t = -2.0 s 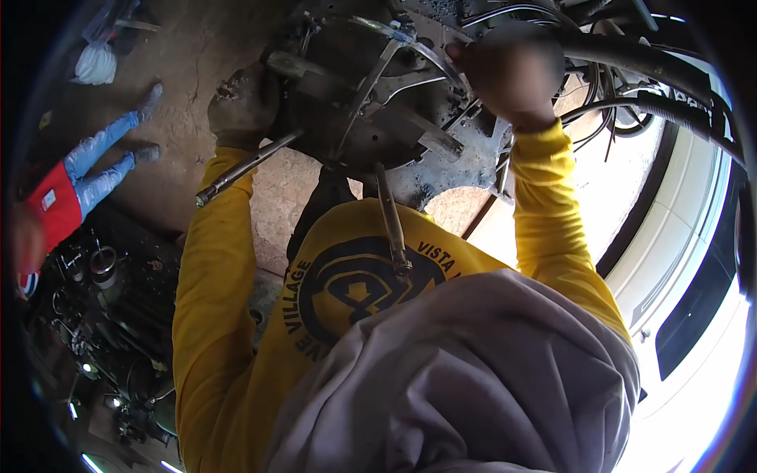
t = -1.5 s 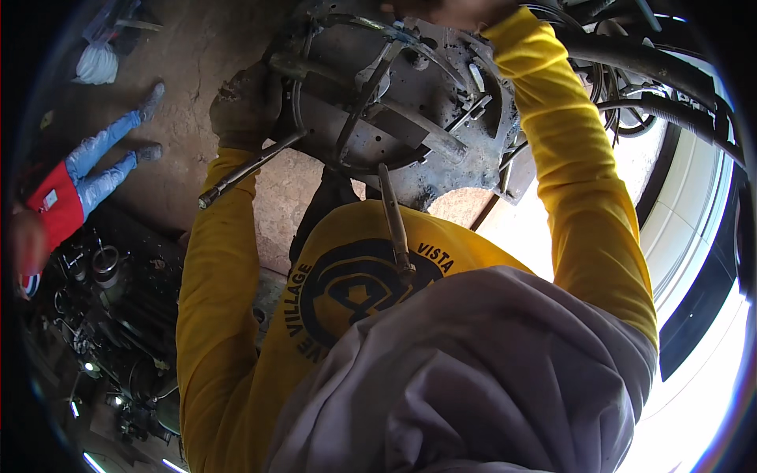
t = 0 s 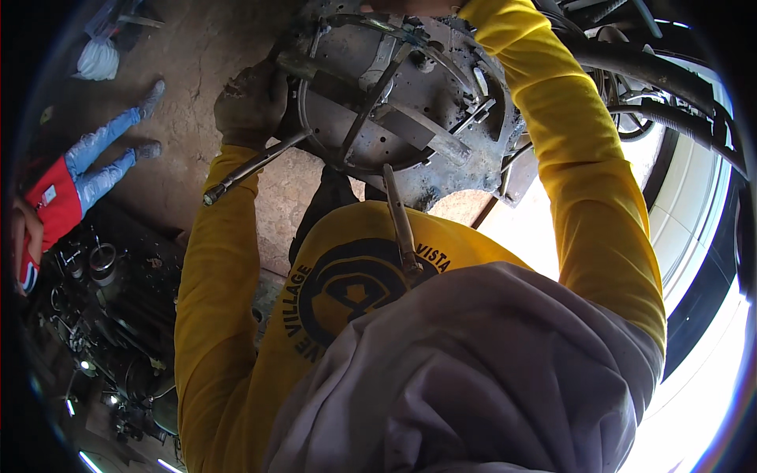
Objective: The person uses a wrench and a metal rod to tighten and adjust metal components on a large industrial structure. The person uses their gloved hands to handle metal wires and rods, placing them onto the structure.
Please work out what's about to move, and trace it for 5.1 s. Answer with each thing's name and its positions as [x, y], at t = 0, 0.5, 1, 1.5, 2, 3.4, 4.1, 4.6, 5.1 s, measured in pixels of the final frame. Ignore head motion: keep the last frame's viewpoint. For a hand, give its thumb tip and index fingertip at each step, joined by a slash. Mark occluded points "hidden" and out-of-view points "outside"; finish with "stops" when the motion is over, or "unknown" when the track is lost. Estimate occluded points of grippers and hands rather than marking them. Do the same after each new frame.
silver open-end wrench: [387, 43] [380, 45] [424, 74] [426, 73] [448, 50] [432, 68] [383, 41] [376, 45] [429, 83]
right hand: [381, 2]/outside [385, 10]/[392, 4] [449, 47]/[453, 43] [458, 46]/[472, 49] [484, 22]/[492, 28] [466, 34]/[478, 40] outside outside [471, 68]/[478, 73]

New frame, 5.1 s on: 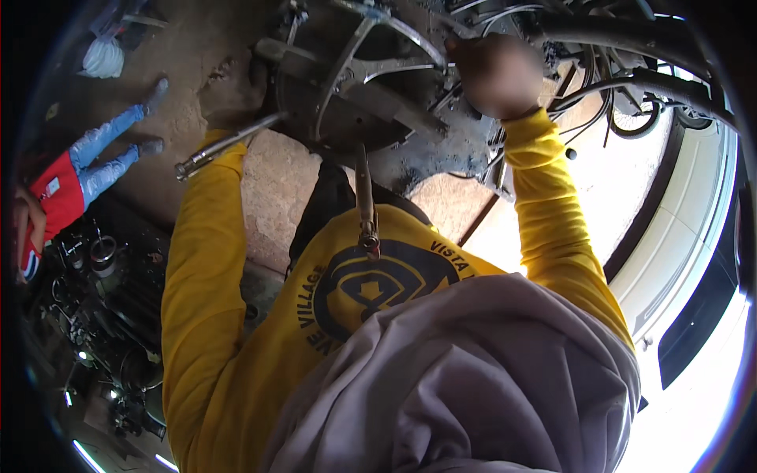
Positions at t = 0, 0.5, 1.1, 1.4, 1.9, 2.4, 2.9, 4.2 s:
silver open-end wrench: [409, 65] [437, 34] [496, 66] [524, 80] [508, 155] [500, 152] [482, 143] [473, 165]
left hand: [262, 56]/[251, 55] [267, 57]/[257, 51] [272, 55]/[262, 50] [276, 56]/[268, 36] [281, 69]/[286, 32] [283, 64]/[293, 39] [278, 60]/[292, 38] [271, 58]/[278, 33]
right hand: [451, 48]/[460, 54] [477, 34]/[497, 49] [523, 90]/[517, 108] [537, 118]/[516, 131] [499, 189]/[478, 195] [481, 189]/[470, 195] [464, 177]/[460, 183] [459, 196]/[444, 198]

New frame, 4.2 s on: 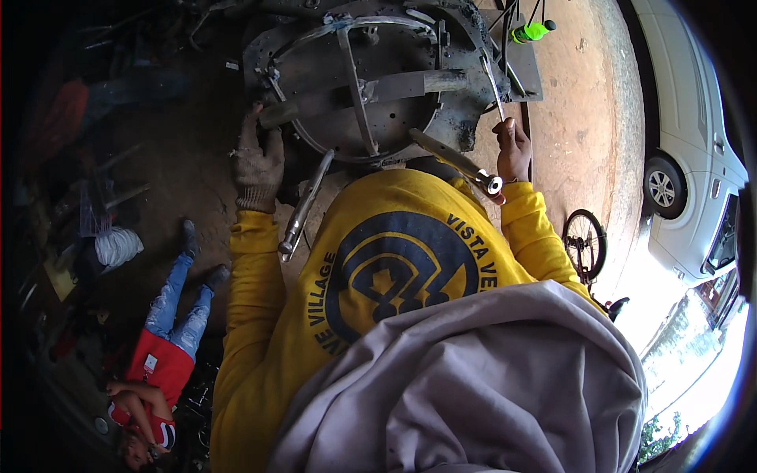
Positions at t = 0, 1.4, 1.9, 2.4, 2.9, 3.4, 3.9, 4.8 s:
silver open-end wrench: [493, 88] [359, 24] [332, 52] [346, 57] [387, 21] [337, 49] [377, 45] [354, 36]
left hand: [275, 128]/[262, 106] [266, 133]/[249, 121] [266, 131]/[252, 120] [266, 131]/[249, 117] [265, 130]/[245, 118] stops
right hand: [505, 119]/[494, 131] outside [308, 14]/outside [339, 11]/outside outside [305, 9]/outside outside outside

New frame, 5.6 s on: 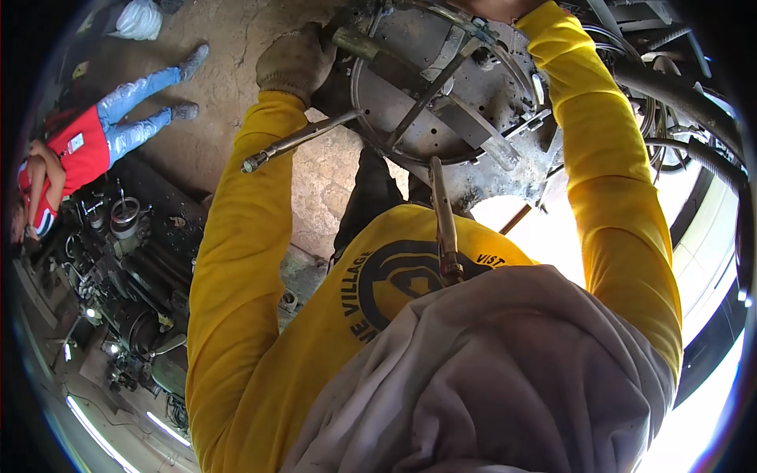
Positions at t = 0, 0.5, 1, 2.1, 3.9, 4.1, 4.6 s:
silver open-end wrench: [452, 45] [484, 66] [480, 75] [481, 50] [525, 22] [543, 47] [529, 30]
left hand: [332, 35]/[314, 29] [331, 33]/[313, 30] [327, 38]/[313, 32] [326, 37]/[313, 35] [329, 27]/[316, 34] [337, 35]/[327, 29] [214, 137]/[219, 123]
right hand: outside [520, 30]/[530, 33] [518, 45]/[525, 56] [512, 13]/[541, 21] [550, 25]/[572, 40] [561, 60]/[575, 57] [301, 428]/[181, 229]

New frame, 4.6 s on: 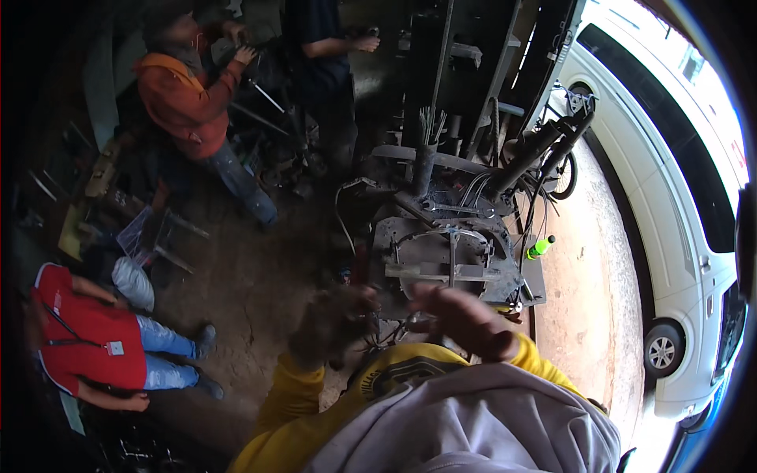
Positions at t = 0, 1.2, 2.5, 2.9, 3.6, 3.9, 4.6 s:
left hand: [371, 313]/[374, 303] [363, 278]/[371, 267] [401, 279]/[398, 264] [398, 268]/[406, 264] [433, 313]/[437, 296] [440, 310]/[436, 300] [446, 362]/[448, 352]
right hand: [518, 333]/[433, 289] [454, 286]/[419, 272] [402, 285]/[415, 250] [411, 286]/[412, 276] [465, 257]/[444, 233] [462, 262]/[460, 234] [450, 271]/[437, 254]

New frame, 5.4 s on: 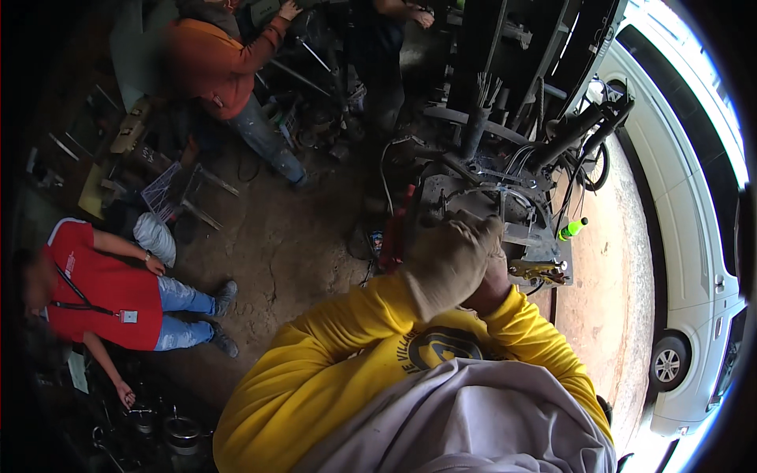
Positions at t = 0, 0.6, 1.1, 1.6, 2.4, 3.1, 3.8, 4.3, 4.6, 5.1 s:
metal hammer with pipe handle: [459, 168] [459, 168] [459, 168] [459, 168] [459, 168] [459, 168] [452, 144] [444, 124] [417, 149] [418, 181]
left hand: [485, 256]/[495, 223] [500, 222]/[500, 210] [483, 245]/[482, 213] [529, 284]/[534, 262] [509, 283]/[516, 262] [458, 176]/[458, 170] [460, 174]/[469, 175] [445, 106]/[448, 100] [430, 166]/[419, 159] [427, 192]/[421, 189]
right hand: [440, 260]/[434, 222] [425, 229]/[414, 198] [454, 217]/[453, 196] [436, 214]/[441, 174] [560, 184]/[532, 170] [598, 271]/[586, 265] [584, 257]/[570, 256] [579, 239]/[565, 238] [560, 240]/[547, 243] [539, 252]/[533, 253]

